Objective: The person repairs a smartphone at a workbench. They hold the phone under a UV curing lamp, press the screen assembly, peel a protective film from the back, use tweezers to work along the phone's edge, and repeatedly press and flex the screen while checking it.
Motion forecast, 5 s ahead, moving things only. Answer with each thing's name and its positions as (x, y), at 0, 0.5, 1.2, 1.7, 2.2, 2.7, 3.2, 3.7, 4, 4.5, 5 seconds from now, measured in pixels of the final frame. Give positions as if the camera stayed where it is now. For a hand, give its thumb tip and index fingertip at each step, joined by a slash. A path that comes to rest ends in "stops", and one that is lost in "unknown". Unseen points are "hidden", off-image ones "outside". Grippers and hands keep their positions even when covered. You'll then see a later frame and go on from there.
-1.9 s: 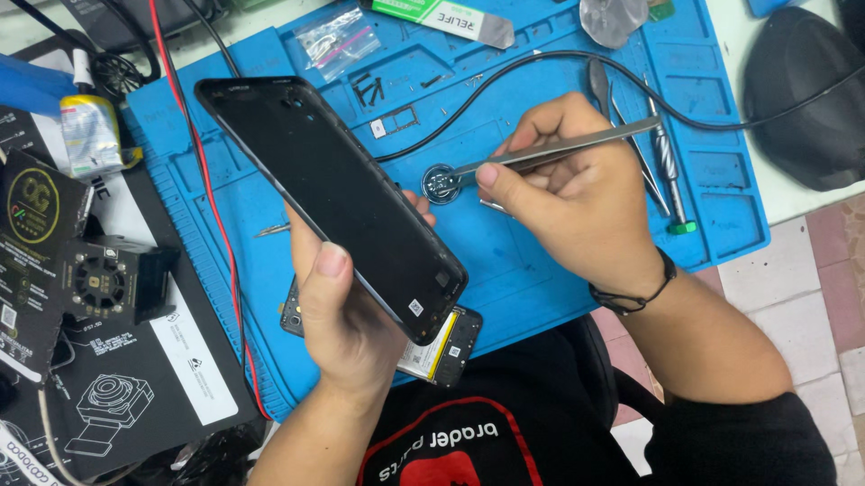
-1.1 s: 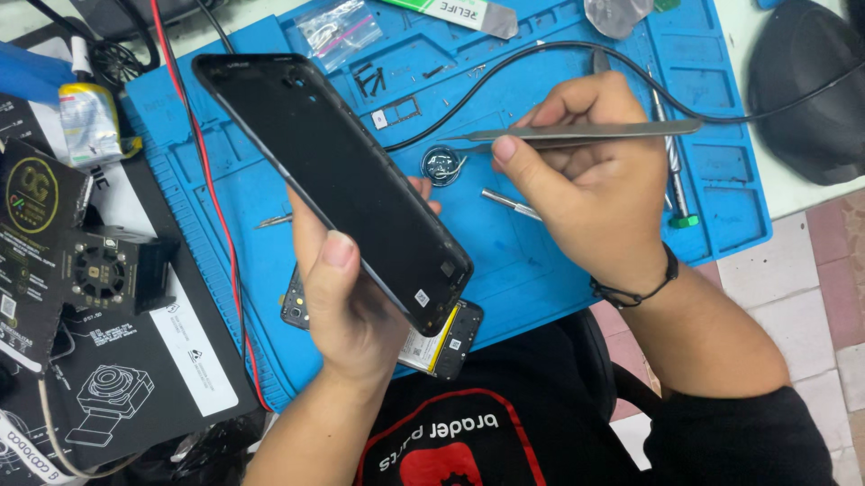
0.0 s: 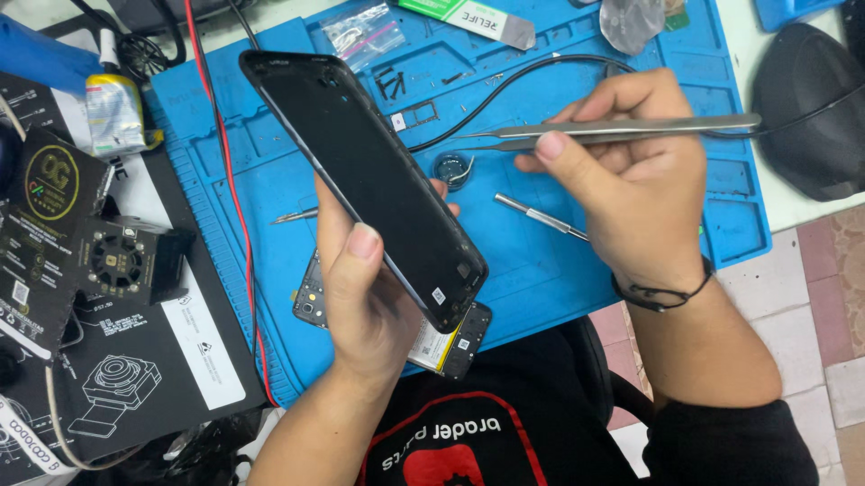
black phone back cover: (368, 184) (394, 285) (416, 333) (413, 347) (419, 354) (420, 354) (421, 354) (421, 355) (423, 353) (427, 352) (416, 358)
silver metal tweezers: (605, 131) (679, 216) (615, 297) (598, 297) (589, 297) (589, 299) (591, 303) stops
left hand: (375, 220)/(367, 127) (404, 376)/(370, 231) (438, 467)/(401, 289) (428, 476)/(407, 283) (431, 485)/(412, 288) outside/(413, 296) (434, 484)/(416, 296) (434, 481)/(416, 289) (436, 477)/(418, 293) (427, 484)/(420, 298) outside/(417, 297)
right hand: (549, 139)/(588, 119) (629, 234)/(651, 218) (561, 281)/(556, 268) (541, 277)/(546, 262) (533, 277)/(542, 265) (533, 279)/(541, 266) (533, 286)/(542, 278) (534, 284)/(544, 278) (544, 286)/(549, 276) (539, 289)/(548, 283) (533, 289)/(548, 283)

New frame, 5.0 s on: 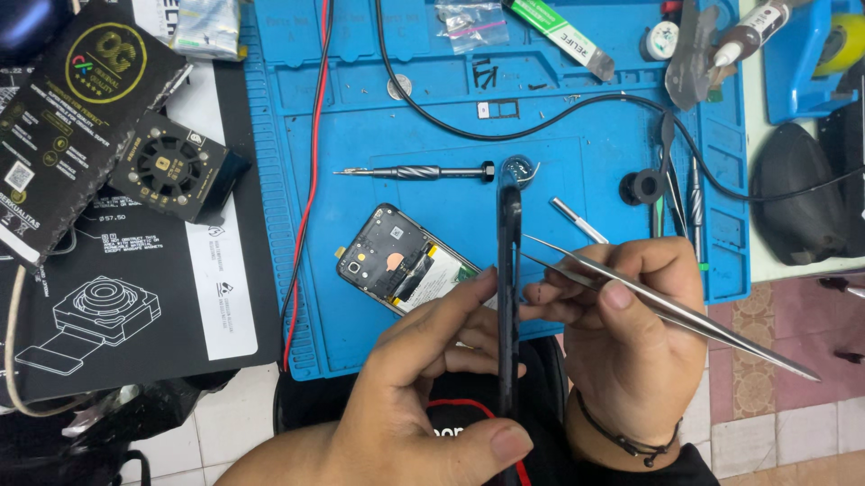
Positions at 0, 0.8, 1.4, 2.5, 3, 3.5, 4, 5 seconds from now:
black phone back cover: (510, 324) (508, 324) (472, 300) (475, 144) (471, 141) (474, 140) (471, 144) (475, 199)
silver metal tweezers: (668, 308) (673, 312) (711, 257) (615, 220) (613, 220) (609, 222) (609, 221) (664, 231)
left hand: (532, 439)/(498, 273) (524, 441)/(492, 274) (481, 396)/(452, 251) (500, 200)/(450, 110) (496, 199)/(445, 108) (501, 194)/(446, 106) (498, 193)/(444, 106) (490, 262)/(448, 154)
right hand: (618, 282)/(615, 283) (634, 291)/(626, 290) (647, 214)/(652, 222) (555, 193)/(573, 193) (554, 193)/(569, 195) (552, 195)/(569, 197) (554, 190)/(570, 195) (625, 213)/(631, 204)

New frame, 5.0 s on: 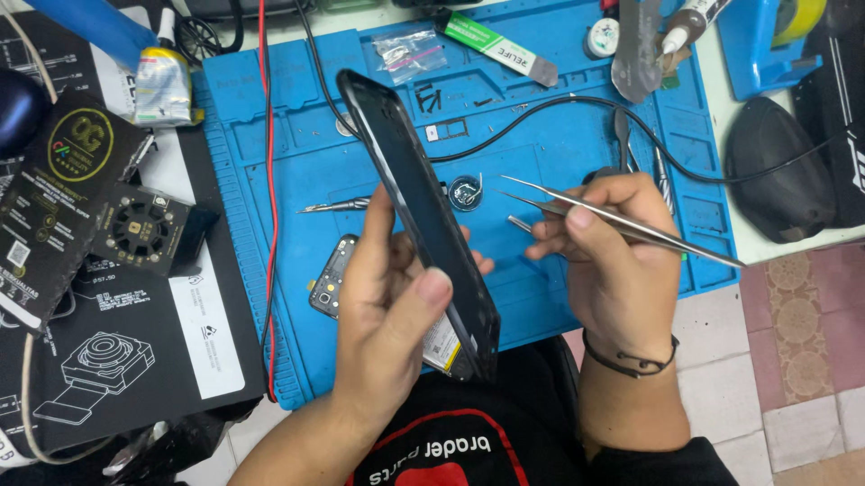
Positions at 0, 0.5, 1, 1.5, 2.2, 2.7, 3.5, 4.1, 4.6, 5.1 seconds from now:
black phone back cover: (422, 219) (451, 301) (456, 307) (459, 311) (459, 311) (460, 311) (448, 312) (387, 329) (467, 321) (361, 256)
silver metal tweezers: (622, 224) (620, 293) (607, 289) (607, 289) (608, 293) (611, 297) (603, 299) (665, 311) (781, 311) (683, 263)
left hand: (435, 279)/(397, 177) (479, 422)/(424, 268) (482, 425)/(435, 270) (485, 424)/(445, 268) (483, 426)/(440, 272) (485, 430)/(440, 279) (460, 413)/(433, 275) (301, 369)/(428, 318) (411, 327)/(501, 296) (303, 215)/(418, 251)
right hand: (580, 211)/(588, 201) (574, 275)/(575, 266) (556, 271)/(560, 258) (553, 270)/(561, 259) (556, 274)/(564, 262) (560, 276)/(569, 264) (563, 280)/(570, 269) (647, 312)/(637, 299) (747, 332)/(755, 326) (611, 294)/(638, 281)

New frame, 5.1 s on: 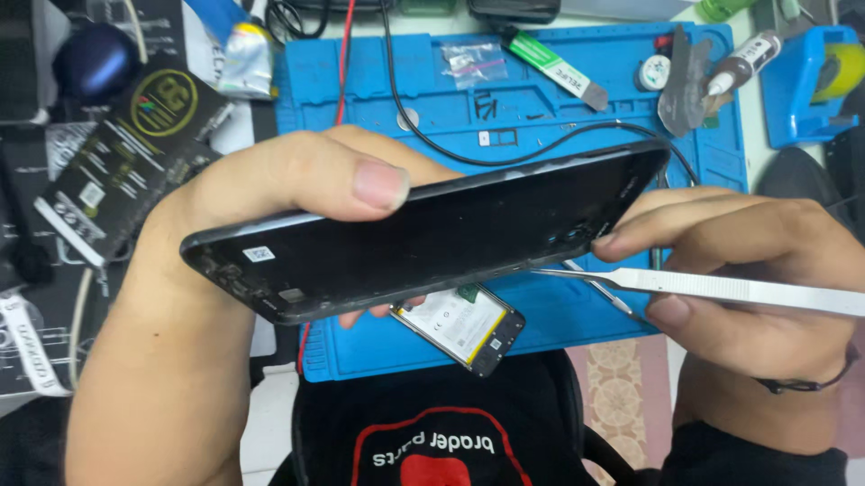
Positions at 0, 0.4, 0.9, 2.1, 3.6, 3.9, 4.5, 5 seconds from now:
black phone back cover: (432, 236) (409, 237) (414, 252) (408, 258) (421, 267) (421, 266) (361, 199) (190, 325)
silver metal tweezers: (723, 289) (709, 291) (713, 307) (718, 314) (725, 321) (728, 317) (771, 278) (647, 253)
left hand: (396, 190)/(478, 242) (309, 179)/(403, 176) (359, 198)/(440, 213) (379, 241)/(483, 256) (375, 246)/(491, 263) (399, 261)/(502, 257) (278, 168)/(406, 165) (161, 365)/(209, 289)
right hand: (648, 310)/(675, 302) (626, 326)/(641, 331) (633, 335)/(624, 332) (616, 325)/(646, 302) (642, 337)/(641, 328) (645, 338)/(650, 331) (718, 291)/(734, 275) (669, 297)/(675, 282)

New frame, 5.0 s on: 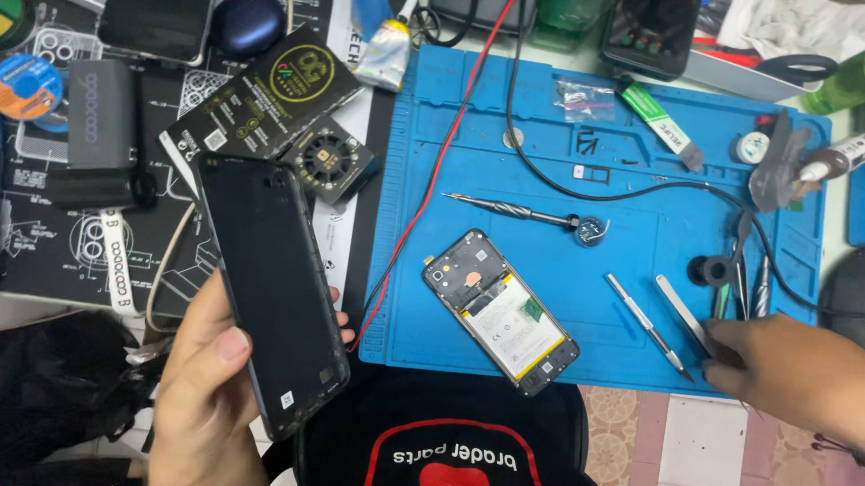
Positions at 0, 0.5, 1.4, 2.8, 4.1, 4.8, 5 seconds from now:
black phone back cover: (273, 290) (272, 300) (269, 282) (297, 274) (302, 266) stops
black UV curing lamp with fan: (331, 161) (331, 161) (287, 230) (319, 217) (300, 216) (290, 218) (289, 218)
left hand: (249, 322)/(290, 260) (257, 332)/(270, 256) (249, 307)/(263, 244) (303, 306)/(282, 231) (308, 304)/(288, 236) (300, 301)/(282, 237) (302, 298)/(285, 240)
right hand: (708, 371)/(716, 358) (637, 290)/(666, 262) (312, 286)/(247, 186) (354, 268)/(291, 186) (332, 268)/(266, 183) (322, 270)/(253, 190) (321, 270)/(253, 191)

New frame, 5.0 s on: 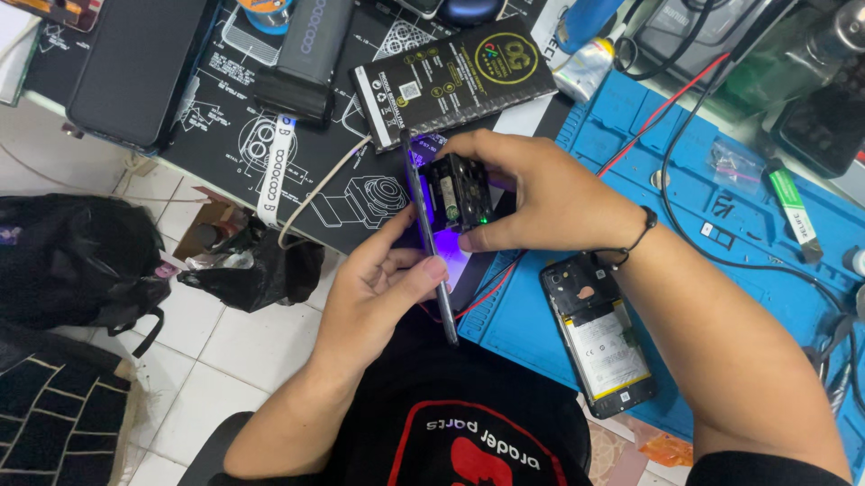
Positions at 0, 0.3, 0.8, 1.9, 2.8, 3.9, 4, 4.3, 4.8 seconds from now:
black phone back cover: (431, 238) (428, 241) (426, 240) (395, 257) (330, 226) (345, 244) (346, 246) (358, 254) (366, 256)
black UV curing lamp with fan: (457, 193) (458, 198) (458, 202) (439, 214) (375, 202) (398, 212) (401, 213) (411, 214) (415, 216)
left hand: (431, 267)/(416, 208) (430, 267)/(419, 207) (427, 266)/(418, 207) (389, 275)/(401, 227) (337, 231)/(362, 208) (331, 246)/(365, 225) (335, 252)/(363, 225) (347, 262)/(371, 233) (353, 261)/(380, 234)
right hand: (465, 249)/(435, 158) (466, 252)/(437, 160) (471, 253)/(440, 166) (453, 265)/(424, 176) (384, 257)/(358, 172) (410, 266)/(382, 181) (411, 267)/(385, 182) (422, 266)/(394, 183) (426, 270)/(396, 180)

